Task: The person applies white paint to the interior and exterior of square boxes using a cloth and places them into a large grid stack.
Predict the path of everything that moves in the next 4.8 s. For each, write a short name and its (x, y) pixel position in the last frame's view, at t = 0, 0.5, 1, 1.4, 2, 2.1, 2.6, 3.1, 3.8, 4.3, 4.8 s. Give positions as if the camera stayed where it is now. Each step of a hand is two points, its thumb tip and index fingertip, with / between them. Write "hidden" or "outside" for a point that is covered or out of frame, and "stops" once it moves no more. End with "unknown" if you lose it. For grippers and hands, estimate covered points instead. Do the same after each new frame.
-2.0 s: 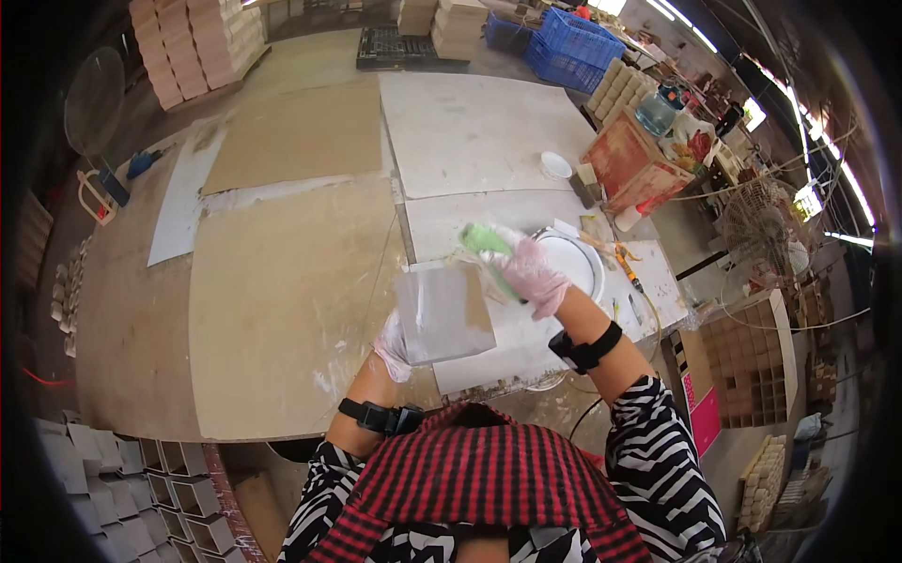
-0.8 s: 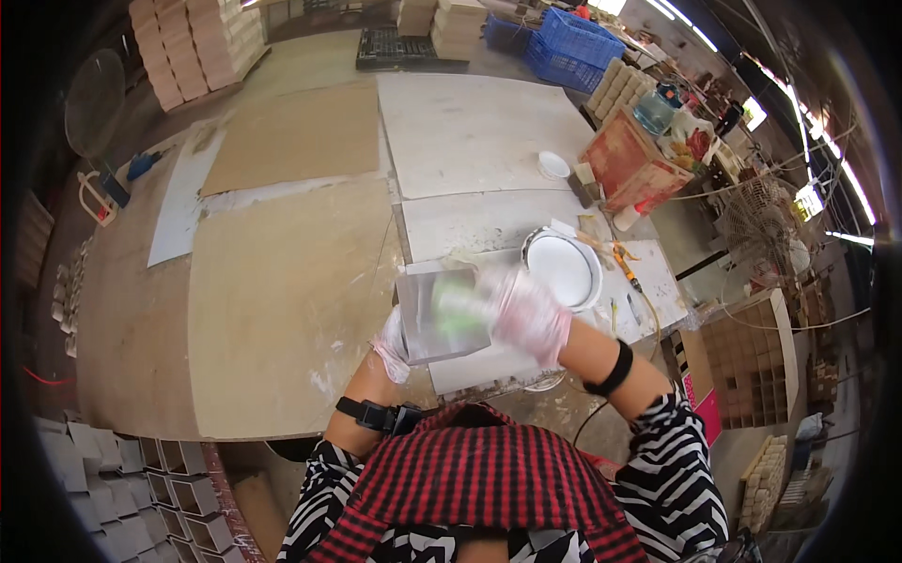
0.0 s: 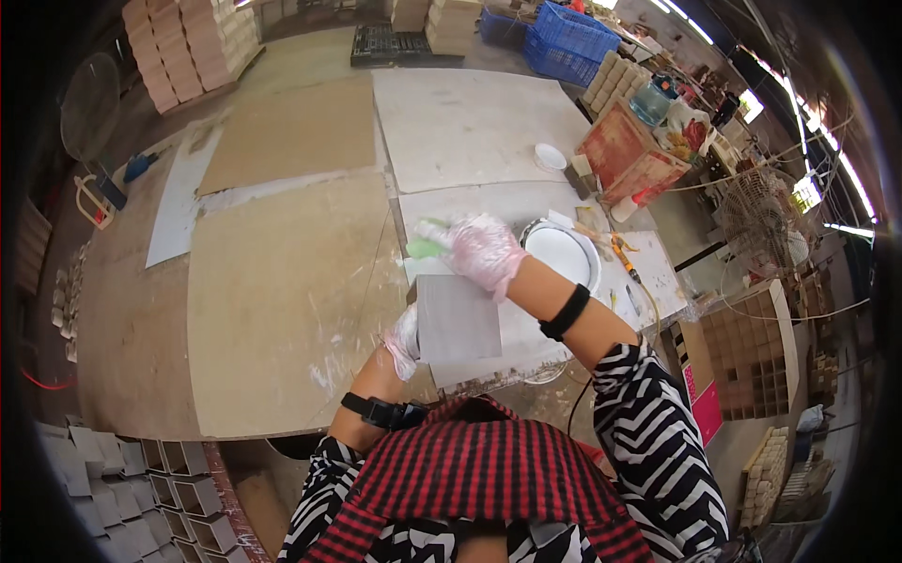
square box painted white: (458, 318) (456, 318) (443, 300) (422, 282) (414, 273) (419, 274) (420, 276) (459, 300) (441, 294) (445, 299) (443, 288)
green cloth: (428, 241) (480, 223) (483, 253) (479, 266) (429, 313) (455, 287) (477, 284) (450, 245) (424, 321) (481, 250) (424, 336)
left hand: (440, 288)/(465, 284) (423, 292)/(447, 293) (413, 290)/(436, 279) (401, 270)/(425, 256) (409, 269)/(430, 254) (417, 268)/(433, 254) (393, 266)/(422, 253) (421, 272)/(449, 270) (424, 293)/(447, 292) (417, 276)/(440, 270) (428, 273)/(456, 266)
right hand: (433, 267)/(416, 252) (474, 229)/(464, 211) (482, 254)/(478, 232) (482, 281)/(471, 250) (468, 320)/(436, 293) (475, 311)/(445, 279) (489, 303)/(466, 275) (465, 289)/(435, 260) (448, 302)/(425, 279) (479, 257)/(475, 231) (450, 339)/(413, 322)

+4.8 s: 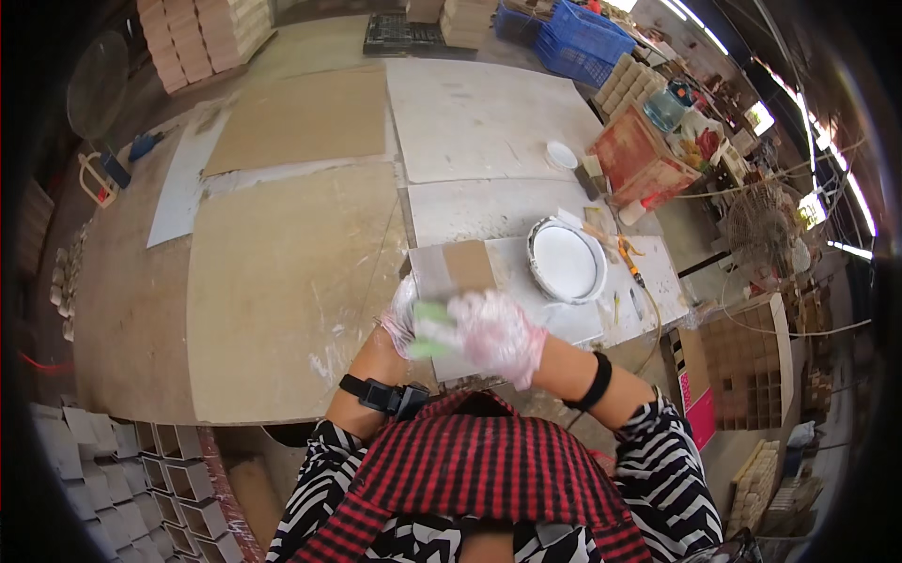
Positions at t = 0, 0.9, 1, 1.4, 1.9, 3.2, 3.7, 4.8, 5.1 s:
square box painted white: (452, 281) (442, 304) (454, 303) (440, 300) (438, 296) (448, 307) (438, 303) (444, 292) (450, 290)
green cloth: (431, 329) (454, 307) (446, 255) (469, 250) (474, 301) (447, 317) (445, 342) (565, 263) (564, 271)
left hand: (437, 265)/(466, 260) (433, 277)/(459, 269) (425, 273)/(455, 270) (414, 268)/(448, 261) (420, 267)/(456, 257) (437, 282)/(468, 279) (424, 278)/(457, 275) (404, 272)/(434, 268) (411, 271)/(441, 264)
right hand: (457, 333)/(421, 314) (462, 302)/(448, 283) (460, 280)/(446, 262) (486, 291)/(456, 261) (485, 320)/(464, 295) (456, 309)/(441, 287) (462, 336)/(440, 316) (558, 276)/(563, 268) (564, 280)/(568, 270)

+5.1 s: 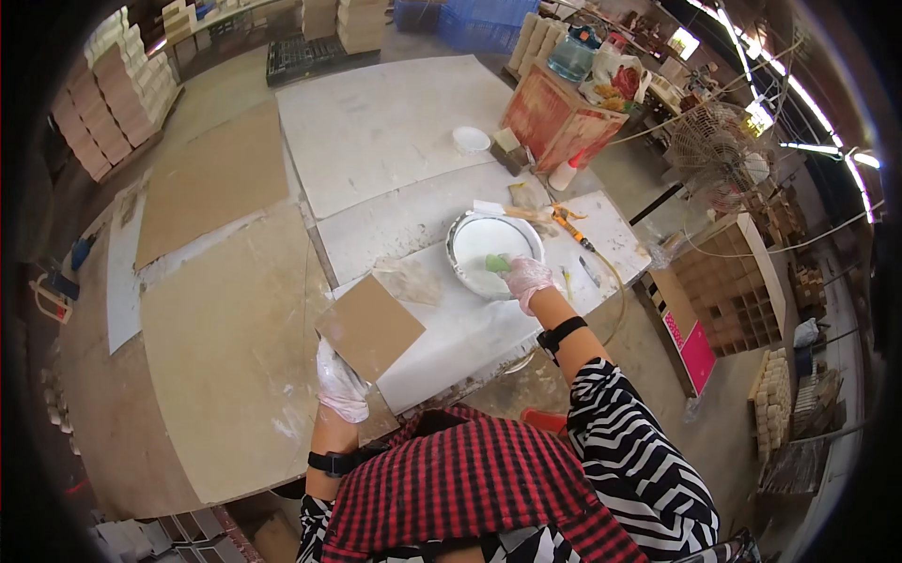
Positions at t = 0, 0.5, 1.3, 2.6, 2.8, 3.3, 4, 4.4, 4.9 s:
square box painted white: (369, 329) (391, 308) (417, 307) (357, 334) (360, 333) (359, 328) (353, 330) (360, 331) (377, 335)
green cloth: (498, 263) (509, 257) (453, 309) (382, 374) (414, 326) (403, 347) (396, 331) (380, 304) (333, 313)
left hand: (326, 323)/(353, 305) (354, 303)/(379, 284) (382, 298)/(406, 282) (328, 321)/(354, 301) (325, 316)/(354, 298) (323, 309)/(353, 294) (302, 309)/(349, 289) (307, 313)/(351, 292) (342, 313)/(368, 297)
right hand: (499, 273)/(503, 261) (510, 265)/(510, 262) (468, 306)/(448, 287) (414, 363)/(384, 361) (429, 344)/(401, 331) (421, 344)/(385, 329) (397, 330)/(371, 313) (386, 317)/(370, 294) (359, 326)/(332, 304)

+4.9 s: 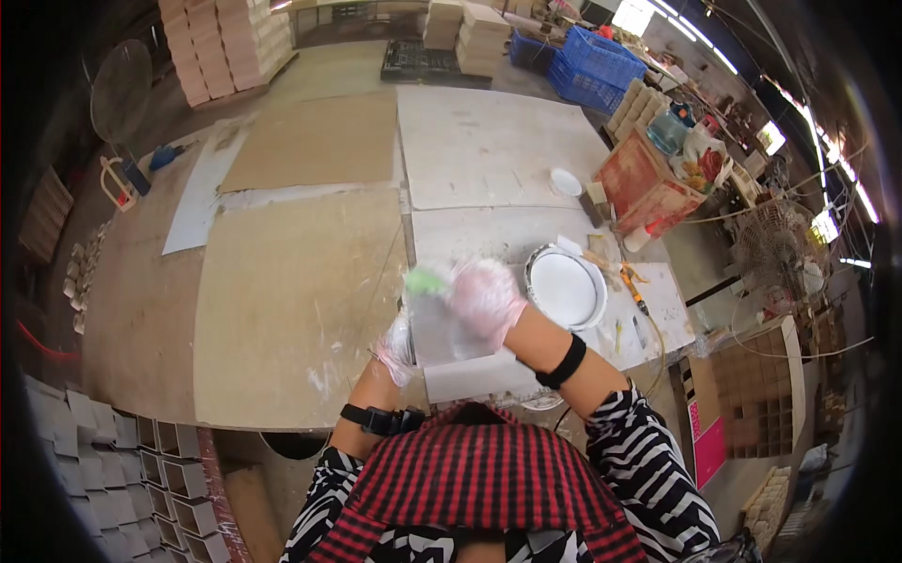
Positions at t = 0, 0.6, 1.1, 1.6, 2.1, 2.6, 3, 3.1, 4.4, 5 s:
square box painted white: (448, 321) (434, 317) (442, 307) (439, 319) (449, 331) (439, 319) (424, 318) (415, 319) (330, 408) (258, 484)
green cloth: (424, 283) (435, 278) (414, 356) (402, 353) (422, 297) (488, 271) (478, 261) (430, 284) (341, 365) (287, 447)
left hand: (424, 290)/(451, 286) (404, 281)/(439, 279) (409, 279)/(447, 282) (415, 292)/(441, 290) (421, 302)/(448, 298) (417, 313)/(436, 303) (400, 312)/(424, 303) (401, 313)/(422, 304) (313, 421)/(318, 392) (239, 499)/(232, 470)
right hand: (444, 301)/(426, 275) (446, 299)/(427, 273) (441, 352)/(402, 342) (423, 354)/(392, 349) (455, 308)/(422, 284) (486, 265)/(482, 248) (473, 279)/(474, 242) (440, 309)/(422, 276) (355, 388)/(335, 355) (277, 453)/(264, 423)

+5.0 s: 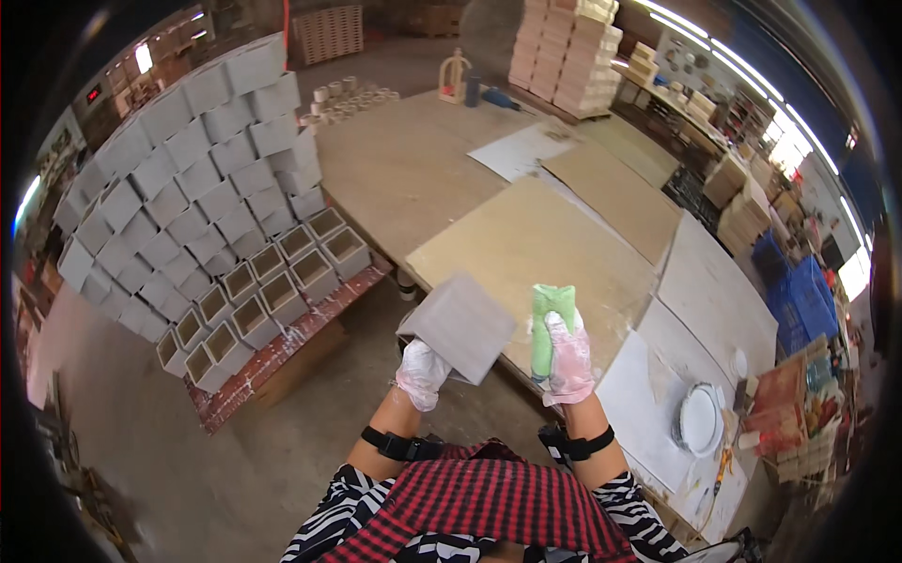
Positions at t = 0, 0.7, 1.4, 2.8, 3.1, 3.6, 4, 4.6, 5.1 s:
square box painted white: (459, 328) (374, 304) (316, 313) (349, 279) (345, 272) (325, 280) (315, 279) (327, 289) (290, 274)
green cloth: (550, 321) (268, 331) (289, 274) (398, 236) (396, 232) (377, 245) (297, 267) (275, 244) (334, 233)
left hand: (433, 319)/(447, 302) (344, 329)/(355, 318) (297, 295)/(316, 284) (369, 295)/(363, 265) (364, 279)/(351, 245) (289, 276)/(309, 260) (306, 266)/(325, 257) (298, 282)/(312, 271) (312, 296)/(300, 268)
right hand: (547, 316)/(547, 297) (284, 337)/(265, 309) (299, 291)/(277, 273) (398, 227)/(389, 227) (395, 230)/(387, 228) (377, 236)/(372, 233) (313, 265)/(289, 261) (293, 246)/(273, 235) (330, 223)/(327, 224)

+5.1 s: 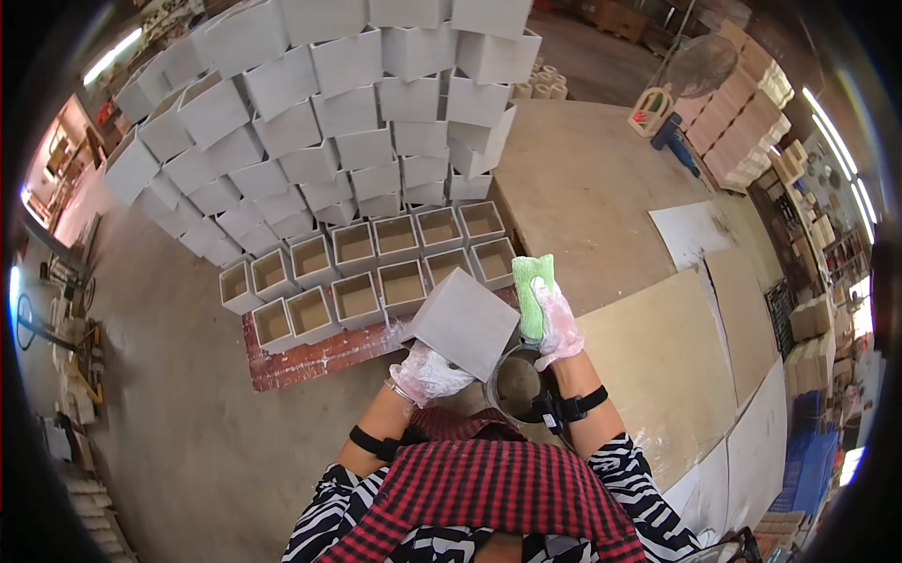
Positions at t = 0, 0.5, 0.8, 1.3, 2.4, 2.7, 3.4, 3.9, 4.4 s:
square box painted white: (464, 322) (404, 330) (416, 283) (462, 213) (483, 210) stops
green cloth: (533, 289) (520, 314) (542, 340) (549, 393) (546, 386) (540, 382) (511, 354) (463, 341) (462, 348)
open white square box: (273, 325) (273, 325) (273, 325) (273, 325) (273, 325) (273, 325) (273, 325) (273, 325) (249, 323)
left hand: (484, 364)/(480, 320) (372, 321)/(394, 308) (398, 280)/(411, 269) (473, 213)/(480, 208) (451, 256)/(453, 253) (449, 280)/(450, 278) (285, 320)/(282, 320) (300, 324)/(291, 328) (277, 317)/(278, 322)
right hand: (537, 279)/(524, 269) (525, 307)/(518, 300) (545, 329)/(540, 326) (553, 383)/(550, 380) (549, 377)/(542, 375) (542, 373)/(538, 372) (512, 345)/(508, 345) (459, 333)/(459, 331) (458, 340)/(460, 339)

